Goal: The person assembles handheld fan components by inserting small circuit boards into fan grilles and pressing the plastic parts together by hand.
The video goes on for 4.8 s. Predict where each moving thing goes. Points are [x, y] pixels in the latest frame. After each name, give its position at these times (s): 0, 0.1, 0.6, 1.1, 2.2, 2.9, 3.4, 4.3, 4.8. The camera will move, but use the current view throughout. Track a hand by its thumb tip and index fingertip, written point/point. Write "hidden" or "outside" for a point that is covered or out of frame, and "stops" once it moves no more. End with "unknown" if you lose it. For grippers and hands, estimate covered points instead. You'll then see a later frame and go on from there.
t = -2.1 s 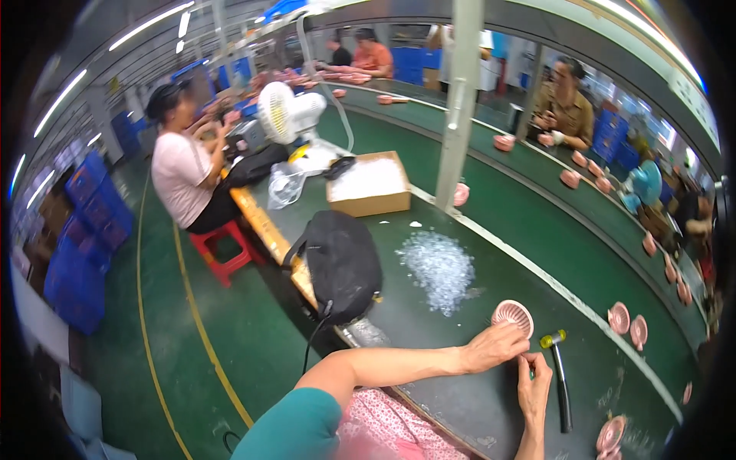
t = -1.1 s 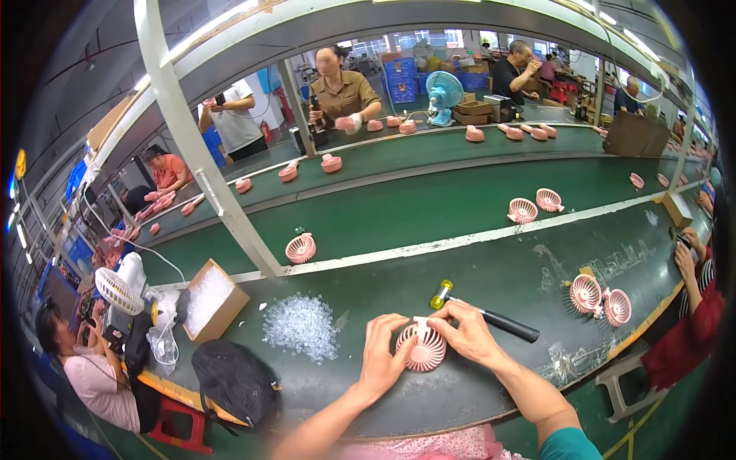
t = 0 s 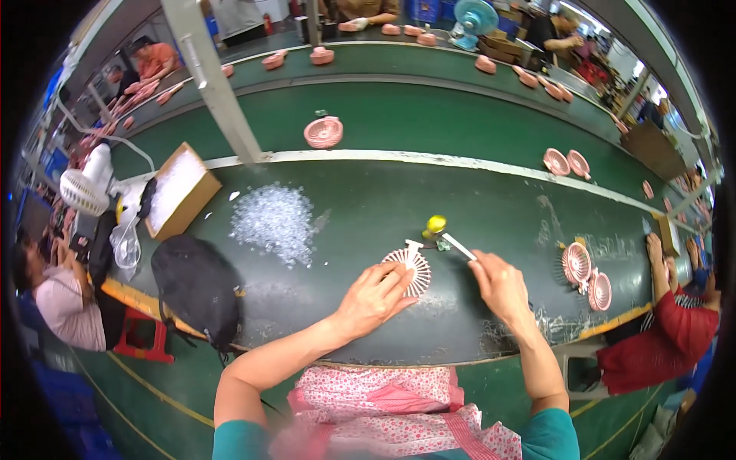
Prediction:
pink round fan grille: [406, 273] [395, 275] [368, 315] [373, 283] [419, 285] [502, 173] [569, 168] stops
pink round fan grille: [323, 132] [323, 132] [323, 132] [323, 132] [323, 132] [323, 132] [449, 138] [399, 256] [361, 241]
left hand: [409, 296]/[410, 270] [395, 283]/[398, 261] [324, 232]/[321, 231] [371, 240]/[377, 238] [375, 249]/[378, 243] [377, 241]/[379, 228] [361, 231]/[361, 213] [398, 291]/[418, 277] [388, 264]/[394, 255]
right hand: [473, 266]/[473, 253] [478, 251]/[480, 236] [427, 251]/[423, 238] [401, 251]/[398, 241] [405, 256]/[410, 249] [489, 165]/[488, 161] [434, 152]/[438, 146] [427, 229]/[424, 207] [403, 265]/[408, 253]

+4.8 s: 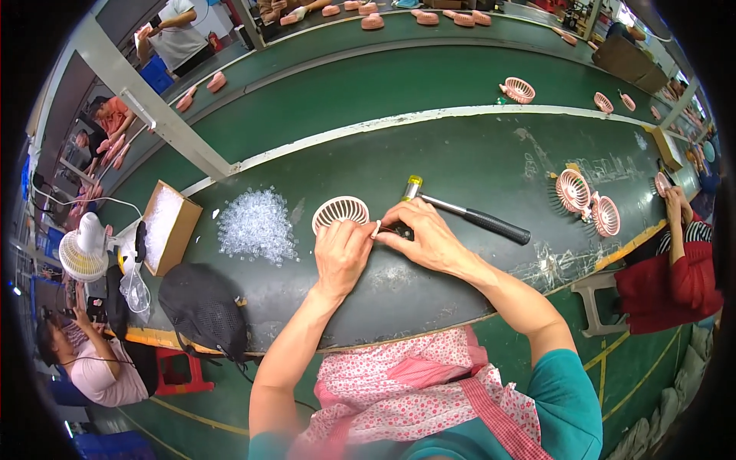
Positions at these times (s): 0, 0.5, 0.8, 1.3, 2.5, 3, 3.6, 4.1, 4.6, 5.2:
pink round fan grille: [340, 221] [347, 206] [358, 208] [393, 244] [391, 260] [378, 274] [381, 275] [375, 248] [386, 246] [388, 248]
yellow-headed mallet with black handle: [467, 213] [467, 213] [467, 213] [467, 213] [464, 215] [477, 198] stops
left hand: [373, 236]/[375, 226] [365, 232]/[365, 224] [366, 238]/[362, 232] [367, 235]/[359, 224] [398, 285]/[389, 256] [293, 198]/[292, 200] [353, 202]/[349, 194] [356, 211]/[362, 202] [370, 221]/[372, 206] [375, 231]/[374, 219]
right hand: [386, 234]/[389, 221] [383, 238]/[383, 231] [383, 232]/[378, 227] [385, 225]/[383, 223] [443, 213]/[441, 200] [398, 228]/[392, 223] [401, 225]/[399, 223] [390, 218]/[386, 208] [396, 216]/[395, 207] [393, 227]/[394, 217]

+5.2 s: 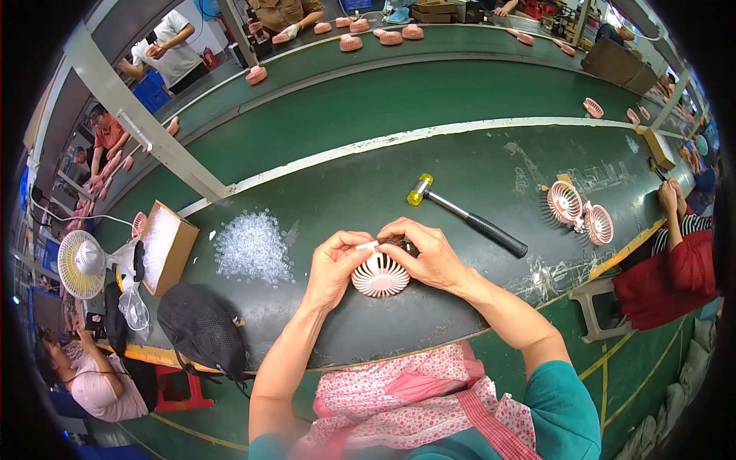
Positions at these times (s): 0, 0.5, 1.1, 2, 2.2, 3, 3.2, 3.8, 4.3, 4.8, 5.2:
pink round fan grille: [381, 271] [385, 252] [410, 215] [570, 114] stops
pink round fan grille: [565, 201] [565, 201] [565, 201] [564, 189] [519, 154] [355, 229] [357, 231] [344, 232] [366, 230] [380, 266] [396, 263]
left hand: [368, 253]/[367, 241] [368, 254]/[365, 246] [351, 234]/[335, 209] [389, 231]/[374, 208] [399, 238]/[376, 200] [379, 253]/[381, 233] [384, 254]/[387, 238] [371, 242]/[369, 238] [376, 253]/[368, 248] [378, 256]/[368, 249] [400, 283]/[389, 250]
right hand: [386, 249]/[386, 238] [386, 247]/[387, 241] [392, 205]/[395, 198] [559, 182]/[558, 162] [521, 177]/[519, 171] [391, 261]/[391, 220] [395, 256]/[392, 232] [387, 254]/[391, 249] [390, 249]/[381, 243] [386, 256]/[388, 248] [399, 225]/[401, 229]

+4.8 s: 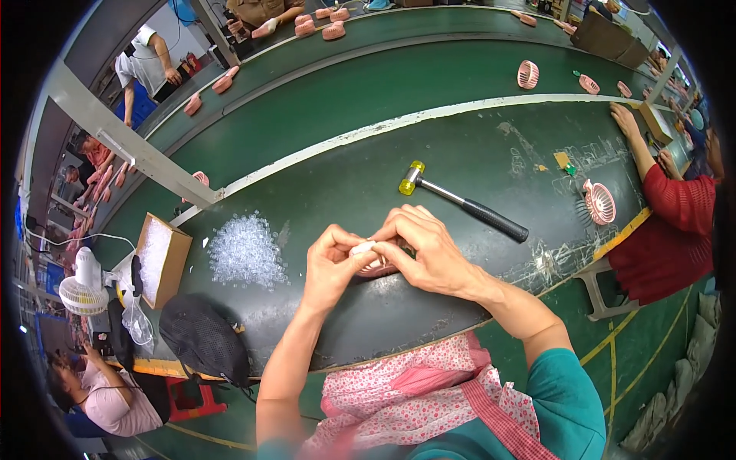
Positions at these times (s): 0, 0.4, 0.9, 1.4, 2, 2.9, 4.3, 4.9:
pink round fan grille: [375, 260] [395, 255] [396, 258] [398, 261] [401, 260] [384, 277] stops
left hand: [372, 250]/[361, 243] [398, 275]/[384, 243] [400, 287]/[385, 248] [399, 287]/[386, 247] [400, 288]/[393, 251] [297, 230]/[292, 221] [385, 248]/[382, 241] [384, 244]/[377, 242]
right hand: [380, 250]/[381, 241] [393, 215]/[396, 219] [412, 233]/[410, 228] [416, 226]/[414, 224] [466, 204]/[461, 188] [415, 229]/[407, 219] [425, 243]/[420, 236] [419, 232]/[414, 228]

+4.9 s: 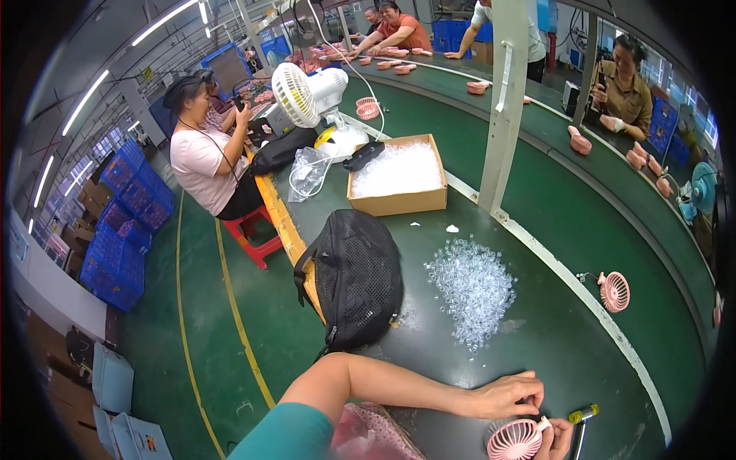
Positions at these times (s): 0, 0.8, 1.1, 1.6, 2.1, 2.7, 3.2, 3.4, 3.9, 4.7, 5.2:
pink round fan grille: [515, 443] [521, 434] [521, 426] [520, 405] [515, 403] [522, 417] [517, 413] [514, 421] stops
left hand: [532, 411]/[532, 405] [543, 398]/[548, 391] [549, 379]/[554, 376] [545, 376]/[552, 374] [538, 370]/[545, 364] [542, 389]/[542, 387] [544, 386]/[544, 385] [542, 391]/[540, 390] stops
right hand: [549, 428]/[549, 422] [555, 417]/[557, 413] [550, 402]/[549, 396] [553, 394]/[554, 386] [549, 391]/[550, 383] [554, 393]/[549, 392] [554, 396]/[550, 392] stops

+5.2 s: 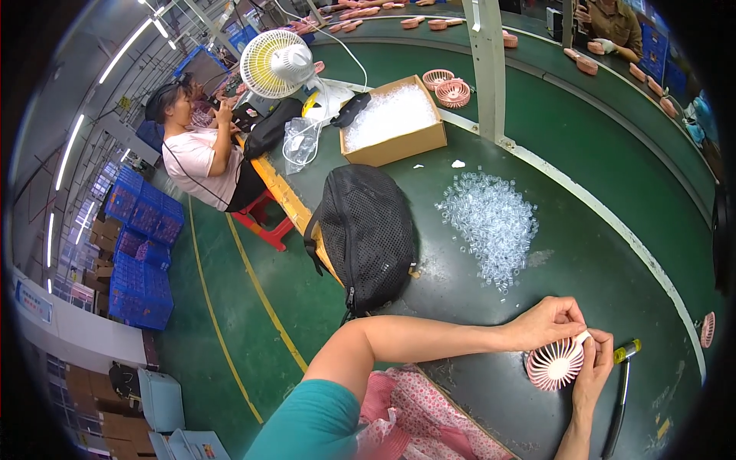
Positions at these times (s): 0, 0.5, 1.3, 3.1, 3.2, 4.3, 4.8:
pink round fan grille: [555, 362] [555, 361] [559, 366] [620, 329] [620, 327] [682, 256] [682, 256]
left hand: [583, 328]/[579, 328] [583, 328]/[578, 328] [579, 327]/[580, 324] [572, 281]/[588, 259] [573, 280]/[588, 258] [580, 347]/[583, 343] [576, 363]/[581, 357]
right hand: [590, 338]/[586, 334] [590, 339]/[586, 335] [589, 341]/[592, 333] [574, 334]/[590, 318] [573, 334]/[588, 318] [591, 217]/[604, 191] [596, 165]/[601, 159]

